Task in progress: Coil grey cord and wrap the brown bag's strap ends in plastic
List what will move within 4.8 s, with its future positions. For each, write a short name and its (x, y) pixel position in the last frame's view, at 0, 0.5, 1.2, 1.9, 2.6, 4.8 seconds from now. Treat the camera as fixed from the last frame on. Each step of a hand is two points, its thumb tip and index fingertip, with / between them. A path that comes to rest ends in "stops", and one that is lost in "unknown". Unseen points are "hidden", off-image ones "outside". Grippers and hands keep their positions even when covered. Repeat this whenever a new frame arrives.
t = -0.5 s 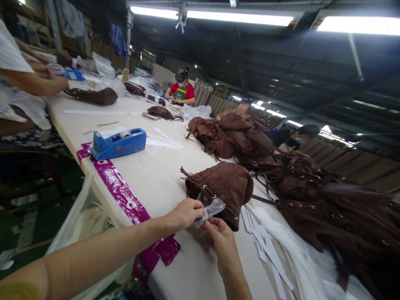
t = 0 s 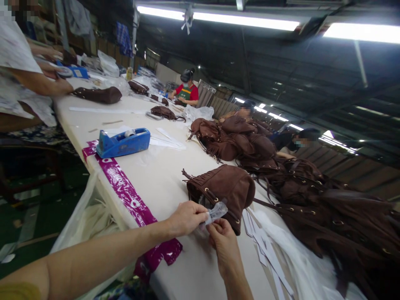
brown drawstring bag: (223, 191) (223, 191) (223, 191) (223, 191) (223, 191) (218, 177)
small plastic-wrapped strap coil: (212, 215) (214, 220) (211, 222) (212, 224) (211, 227) (221, 214)
left hand: (210, 218)/(208, 229) (209, 218)/(210, 228) (200, 223)/(205, 217) (201, 220)/(214, 215) (202, 221)/(206, 225) (203, 197)/(230, 190)
right hand: (206, 220)/(212, 222) (211, 227)/(214, 233) (214, 226)/(212, 229) (218, 232)/(211, 229) (215, 230)/(211, 230) (229, 206)/(231, 196)

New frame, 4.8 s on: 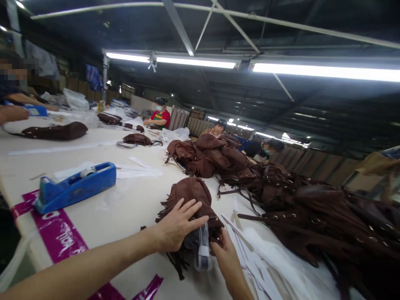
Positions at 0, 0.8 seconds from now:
small plastic-wrapped strap coil: (203, 254) (204, 178)
left hand: (179, 236)/(206, 220) (193, 181)/(194, 176)
right hand: (210, 240)/(211, 226) (225, 202)/(220, 195)

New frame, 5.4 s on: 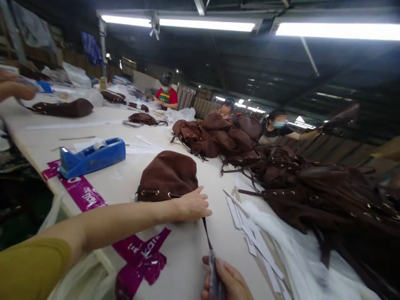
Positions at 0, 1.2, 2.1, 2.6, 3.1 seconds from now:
long grey plastic-sleeved strap: (213, 267) (210, 256) (217, 274) (225, 271) (229, 282)
left hand: (200, 213)/(204, 214) (196, 234)/(193, 242) (210, 210)/(219, 222) (208, 196)/(220, 206) (212, 208)/(222, 216)
right hand: (217, 255)/(205, 258) (203, 211)/(199, 219) (217, 232)/(203, 243) outside unknown

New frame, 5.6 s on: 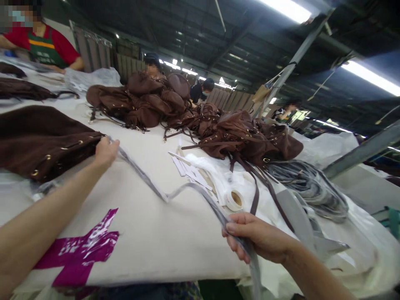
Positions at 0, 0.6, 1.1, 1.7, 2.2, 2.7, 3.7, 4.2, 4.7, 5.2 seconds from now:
long grey plastic-sleeved strap: (184, 187) (180, 191) (170, 186) (188, 173) (137, 176) (139, 176) stops
right hand: (224, 227)/(225, 236) (190, 206)/(193, 212) (204, 219)/(204, 225) (269, 142)/(265, 133) (204, 182)/(204, 180) (184, 195)/(184, 192) (188, 213)/(186, 220) (186, 215)/(183, 220) (184, 211)/(182, 211) (187, 212)/(188, 217)

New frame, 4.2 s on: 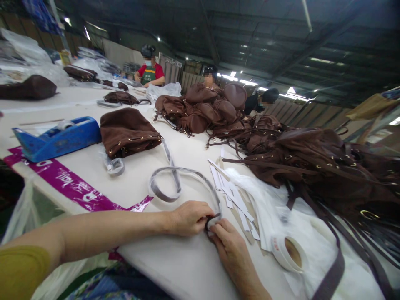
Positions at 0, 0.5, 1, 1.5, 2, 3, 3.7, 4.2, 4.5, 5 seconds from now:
long grey plastic-sleeved strap: (180, 178) (180, 177) (180, 175) (163, 186) (165, 186) (166, 179) (165, 181) (167, 187) stops
left hand: (205, 222)/(212, 223) (209, 229)/(213, 228) (217, 203)/(223, 207) (206, 217)/(209, 218) (219, 225)/(213, 218) (208, 216)/(219, 213) (202, 207)/(202, 209) (203, 218)/(199, 213) (201, 217)/(201, 215) (201, 218)/(203, 215)
right hand: (215, 233)/(210, 237) (214, 228)/(212, 226) (217, 230)/(216, 237) (221, 217)/(221, 225) (216, 218)/(219, 227) (222, 224)/(215, 220) (207, 218)/(207, 218) (211, 217)/(207, 219) (214, 214)/(210, 220) (214, 228)/(213, 233)

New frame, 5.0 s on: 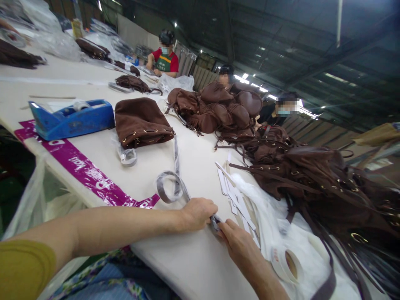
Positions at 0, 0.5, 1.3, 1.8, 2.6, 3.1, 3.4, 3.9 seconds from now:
long grey plastic-sleeved strap: (177, 186) (178, 187) (178, 189) (177, 187) (177, 185) (168, 199) stops
left hand: (210, 220)/(211, 218) (213, 228)/(214, 227) (206, 222)/(216, 223) (209, 220)/(210, 221) (207, 215)/(208, 218) (202, 210)/(206, 211) (206, 215)/(210, 216) (208, 212)/(213, 211)
right hand: (221, 232)/(219, 236) (219, 230)/(214, 234) (213, 226)/(213, 227) (219, 224)/(213, 219) (220, 227)/(212, 222) (209, 212)/(212, 218) (213, 220)/(214, 217) (213, 216)/(212, 217)

